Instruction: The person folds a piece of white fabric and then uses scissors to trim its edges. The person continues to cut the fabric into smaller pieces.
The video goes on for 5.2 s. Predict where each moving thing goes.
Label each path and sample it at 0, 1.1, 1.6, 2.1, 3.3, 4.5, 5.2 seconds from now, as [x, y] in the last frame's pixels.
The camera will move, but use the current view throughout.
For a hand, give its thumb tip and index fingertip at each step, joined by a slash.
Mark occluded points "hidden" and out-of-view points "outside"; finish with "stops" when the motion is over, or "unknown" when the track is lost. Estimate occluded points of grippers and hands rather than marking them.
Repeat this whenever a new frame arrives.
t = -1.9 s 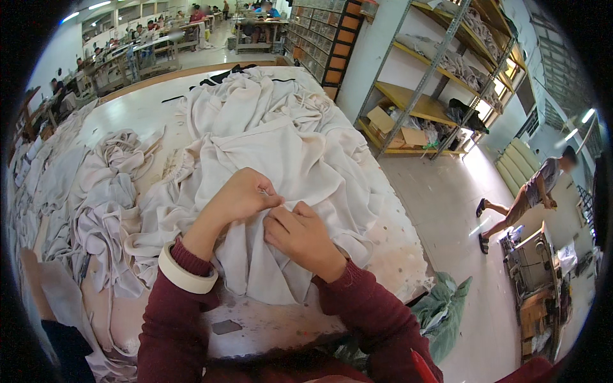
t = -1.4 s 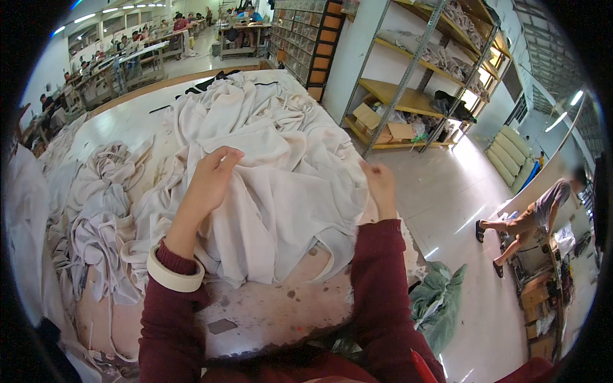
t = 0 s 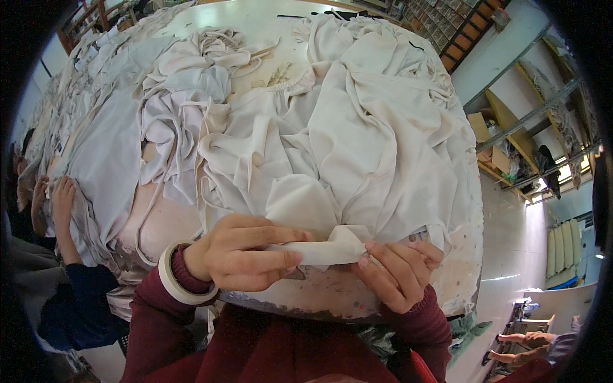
white fabric garment: [326, 168] [323, 175] [324, 173] [371, 184] [324, 160] [319, 165] [319, 165]
black thread snips: hidden hidden hidden hidden [361, 229] [343, 247] [362, 276]
left hand: [291, 259]/[278, 263] [296, 267]/[286, 268] [301, 269]/[301, 260] [286, 230]/[274, 235] [304, 241]/[298, 243] [295, 258]/[296, 255] [292, 260]/[303, 244]
right hand: [365, 260]/[358, 257] [333, 269]/[334, 259] [353, 269]/[360, 260] [455, 325]/[443, 305] [336, 244]/[343, 219] [334, 258]/[329, 231] [337, 268]/[342, 233]

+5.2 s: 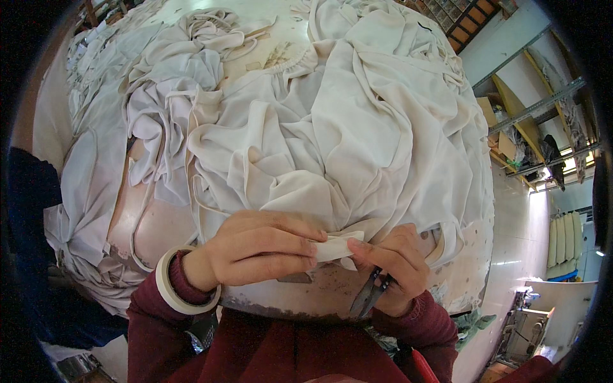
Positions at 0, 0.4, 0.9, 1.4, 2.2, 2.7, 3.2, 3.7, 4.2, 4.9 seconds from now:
black thread snips: [374, 286] [368, 286] [371, 263] [364, 259] [365, 257] [374, 257] [385, 244] [371, 278] [363, 277] [394, 264]
left hand: [297, 272]/[309, 257] [293, 270]/[307, 260] [290, 272]/[300, 267] [288, 269]/[297, 269] [292, 268]/[296, 274] [312, 236]/[318, 216] [309, 225]/[308, 186] [323, 246]/[327, 202] [327, 262]/[343, 212] [324, 246]/[328, 191]
right hand: [347, 275]/[352, 241] [343, 273]/[351, 240] [332, 282]/[351, 243] [336, 271]/[344, 242] [337, 268]/[346, 240] [340, 251]/[345, 231] [361, 250]/[378, 209] [349, 255]/[356, 241] [334, 272]/[350, 258] [347, 263]/[359, 246]

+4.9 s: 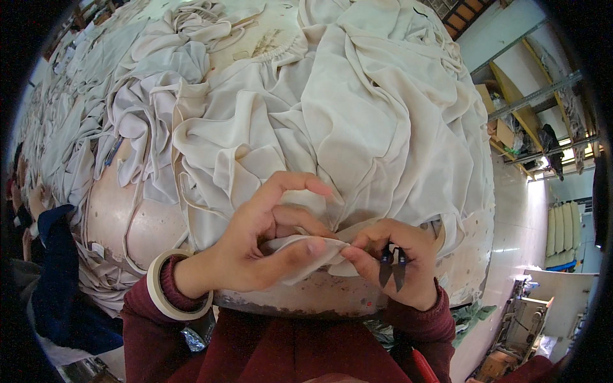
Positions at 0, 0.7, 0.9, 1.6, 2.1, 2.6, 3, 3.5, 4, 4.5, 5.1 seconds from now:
black thread snips: [393, 261] [365, 242] [365, 238] [372, 263] [391, 286] [367, 237] [363, 238] [365, 289] [383, 284] [371, 301] [366, 302]
left hand: [318, 244]/[320, 185] [309, 240]/[313, 192] [310, 234]/[312, 188] [318, 243]/[325, 209] [317, 241]/[322, 204] [310, 234]/[313, 189] [311, 233]/[314, 191] [307, 263]/[317, 259] [295, 280]/[291, 290] [299, 276]/[288, 289] [298, 280]/[285, 289]
right hand: [342, 262]/[355, 243] [341, 262]/[341, 230] [341, 257]/[343, 225] [330, 260]/[334, 234] [350, 262]/[359, 248] [354, 250]/[344, 225] [353, 252]/[345, 231] [343, 271]/[342, 249] [341, 267]/[346, 251] [334, 275]/[336, 264] [334, 278]/[342, 263]

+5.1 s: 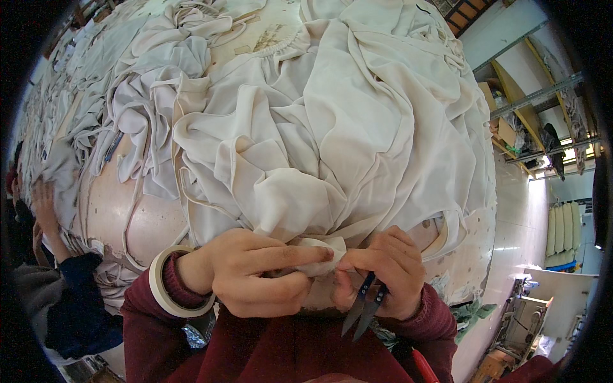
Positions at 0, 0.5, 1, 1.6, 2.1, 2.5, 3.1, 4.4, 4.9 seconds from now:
black thread snips: [369, 300] [364, 305] [348, 306] [371, 305] [367, 310] [360, 306] [362, 259] [364, 267] [372, 279]
left hand: [300, 276]/[286, 285] [300, 276]/[284, 286] [304, 278]/[282, 286] [287, 270]/[281, 286] [284, 265]/[286, 288] [299, 290]/[301, 290] [298, 279]/[288, 289] [299, 273]/[281, 285] [298, 287]/[292, 287]
right hand: [336, 275]/[345, 259] [340, 273]/[344, 259] [333, 273]/[332, 260] [349, 273]/[341, 255] [352, 277]/[351, 271] [344, 268]/[337, 255] [336, 273]/[337, 242] [338, 275]/[343, 248] [334, 285]/[346, 237]

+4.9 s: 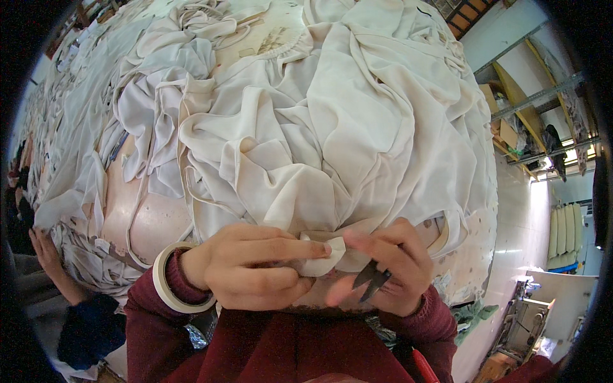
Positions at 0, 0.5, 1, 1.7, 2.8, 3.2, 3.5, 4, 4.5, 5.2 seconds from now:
black thread snips: [374, 276] [372, 293] [364, 300] [370, 298] [368, 265] [366, 263] [366, 261] [366, 262] [380, 279] [375, 260]
left hand: [301, 284]/[295, 284] [307, 255]/[324, 244] [308, 255]/[321, 247] [305, 279]/[301, 278] [308, 272]/[277, 274] [311, 269]/[298, 269] [310, 269]/[302, 267] [309, 275]/[323, 258] [315, 274]/[319, 260] [303, 257]/[315, 253]
right hand: [336, 281]/[348, 234] [353, 272]/[349, 246] [356, 267]/[348, 248] [338, 270]/[343, 254] [337, 278]/[340, 251] [339, 276]/[342, 249] [339, 274]/[343, 245] [339, 271]/[344, 245] [338, 269]/[348, 245] [352, 269]/[355, 241]

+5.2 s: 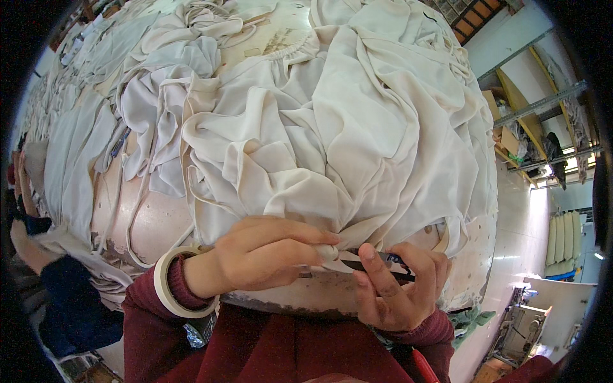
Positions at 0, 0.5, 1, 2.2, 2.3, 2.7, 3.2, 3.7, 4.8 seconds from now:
black thread snips: [376, 265] [373, 265] [370, 263] [371, 263] [371, 263] [370, 262] [371, 261] [372, 240] [376, 253]
left hand: [305, 261]/[317, 256] [304, 261]/[312, 258] [306, 267]/[310, 259] [312, 270]/[300, 264] [312, 270]/[301, 264] [313, 269]/[299, 264] [317, 272]/[321, 256] [319, 249]/[312, 243] [320, 259]/[304, 256]
right hand: [354, 274]/[358, 246] [359, 275]/[355, 247] [358, 273]/[354, 244] [357, 274]/[356, 244] [357, 274]/[356, 244] [357, 273]/[356, 243] [353, 263]/[356, 239] [352, 248]/[358, 217] [360, 261]/[355, 237]

